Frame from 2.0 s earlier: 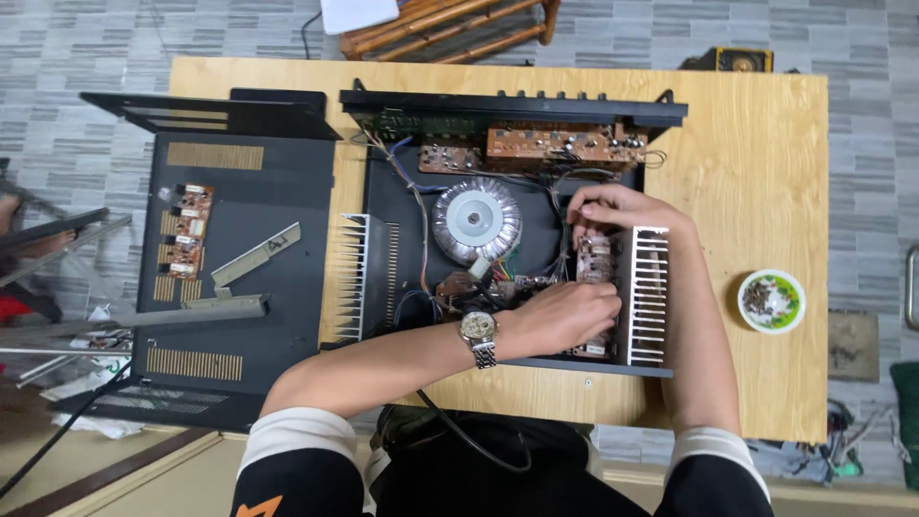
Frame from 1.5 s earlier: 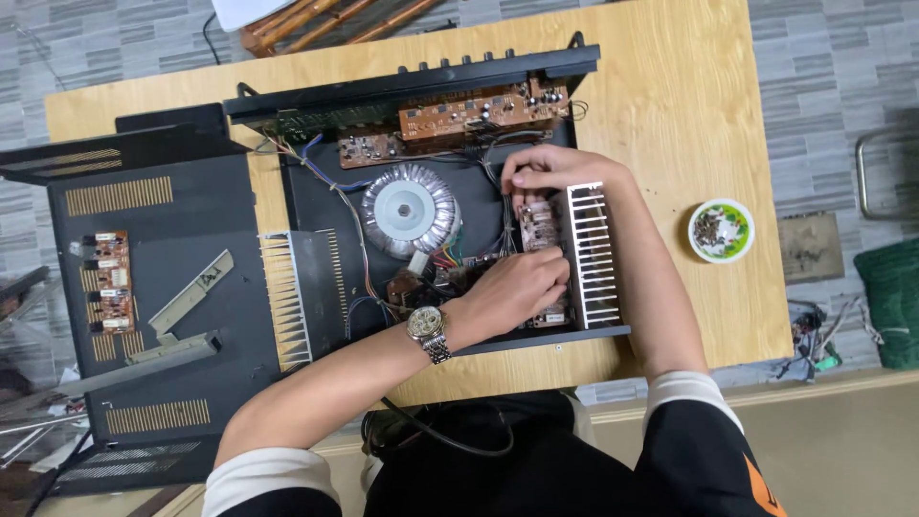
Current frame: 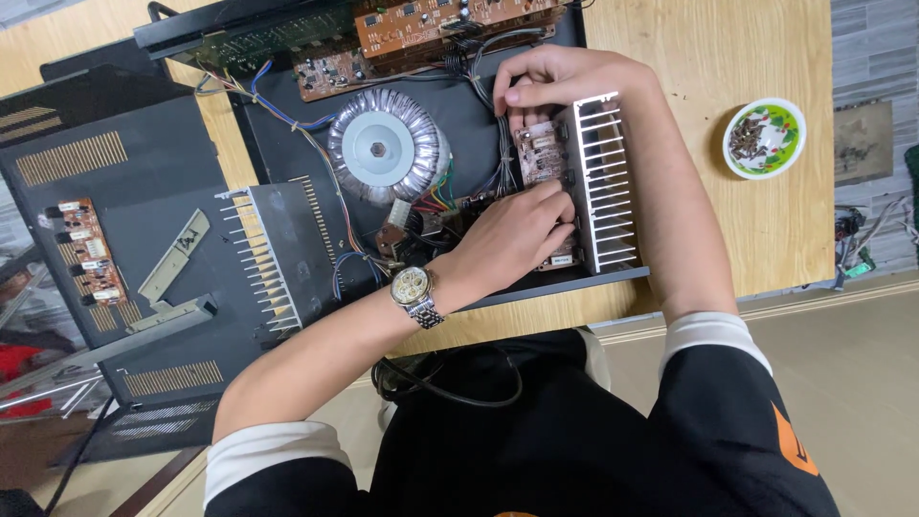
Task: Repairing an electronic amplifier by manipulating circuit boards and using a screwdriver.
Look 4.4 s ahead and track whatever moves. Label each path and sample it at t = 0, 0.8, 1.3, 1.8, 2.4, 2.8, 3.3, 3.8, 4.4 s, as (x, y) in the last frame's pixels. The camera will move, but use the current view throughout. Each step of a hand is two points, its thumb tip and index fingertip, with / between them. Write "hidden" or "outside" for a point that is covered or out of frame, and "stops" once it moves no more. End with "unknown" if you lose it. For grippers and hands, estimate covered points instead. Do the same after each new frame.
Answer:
screwdriver with orange and black handle: hidden (638, 177) (638, 177) (664, 230) (656, 224) (680, 241) (582, 276) (424, 284) (433, 256)
left hand: (572, 227)/(558, 226) (561, 207)/(549, 205) (562, 181)/(548, 185) (567, 182)/(560, 182) (569, 181)/(565, 180) (567, 184)/(563, 181) (485, 320)/(496, 295) (348, 326)/(356, 301) (377, 296)/(379, 275)
right hand: (505, 103)/(499, 114) (529, 55)/(513, 68) (662, 69)/(637, 80) (663, 252)/(692, 225) (650, 247)/(675, 218) (679, 263)/(685, 225) (563, 303)/(593, 255) (414, 326)/(411, 297) (428, 274)/(417, 249)

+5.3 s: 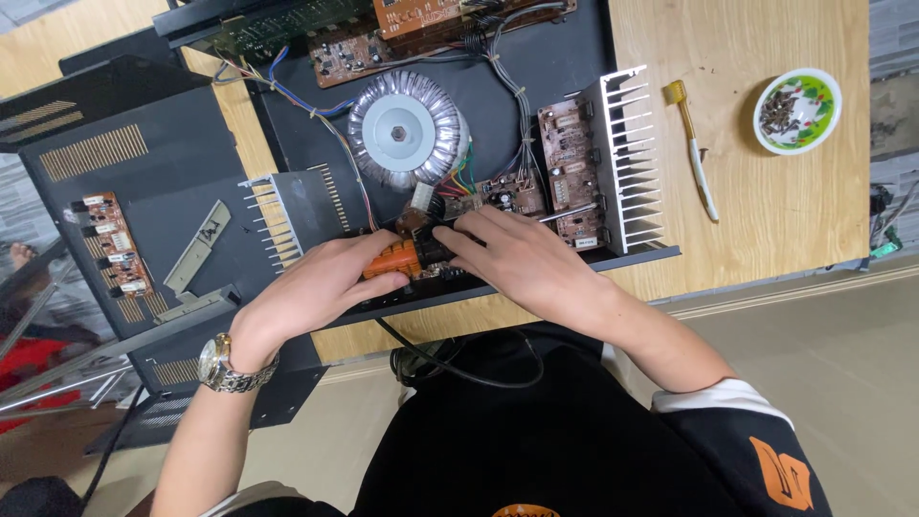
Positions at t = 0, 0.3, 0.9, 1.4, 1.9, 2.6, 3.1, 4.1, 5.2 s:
left hand: (402, 279)/(402, 256) (397, 272)/(401, 245) (408, 282)/(395, 243) (401, 280)/(399, 235) (398, 273)/(402, 238) (402, 287)/(388, 234) (391, 273)/(387, 245) stops
right hand: (450, 257)/(440, 235) (452, 257)/(444, 233) (490, 233)/(507, 237) (498, 235)/(505, 231) (497, 236)/(504, 230) (501, 235)/(506, 232) stops

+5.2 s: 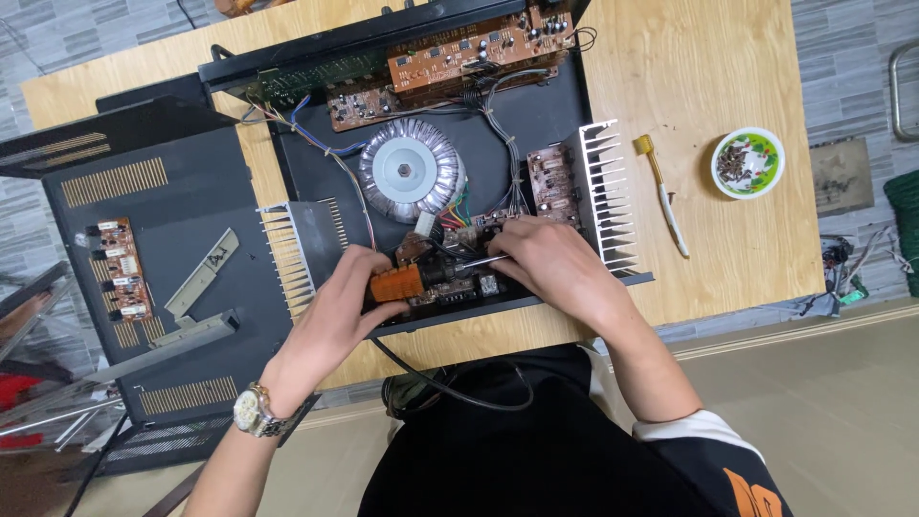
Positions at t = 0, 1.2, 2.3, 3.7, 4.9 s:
screwdriver with orange and black handle: (454, 269) (453, 266) (430, 264) (439, 217) (440, 218)
left hand: (403, 305)/(392, 268) (385, 288)/(387, 273) (367, 301)/(368, 262) (369, 231)/(378, 207) (367, 233)/(381, 213)
right hand: (493, 262)/(495, 256) (497, 263)/(497, 257) (473, 257)/(481, 253) (447, 255)/(456, 204) (451, 260)/(459, 210)

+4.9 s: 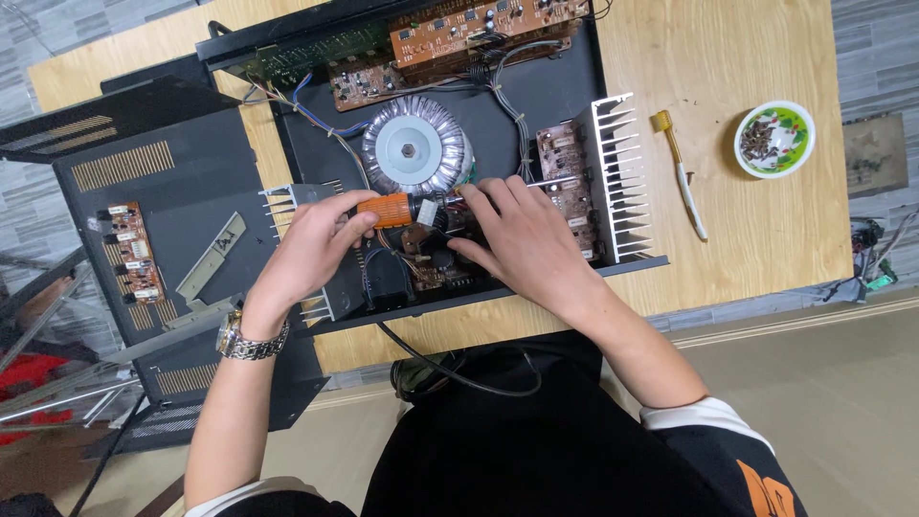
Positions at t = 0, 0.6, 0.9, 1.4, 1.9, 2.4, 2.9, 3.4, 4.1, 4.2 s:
left hand: (371, 216)/(385, 196) (367, 208)/(386, 202) (366, 208)/(387, 203) (364, 207)/(387, 204) (377, 230)/(381, 206) (379, 228)/(380, 211) (384, 232)/(380, 204) (386, 236)/(374, 200) (381, 231)/(384, 214) (384, 249)/(375, 209)
right hand: (457, 244)/(464, 192) (454, 243)/(463, 191) (453, 241)/(465, 190) (455, 243)/(463, 190) (453, 241)/(464, 188) (453, 246)/(465, 194) (454, 245)/(473, 195) (450, 246)/(474, 194) (453, 245)/(478, 200) (452, 246)/(480, 203)

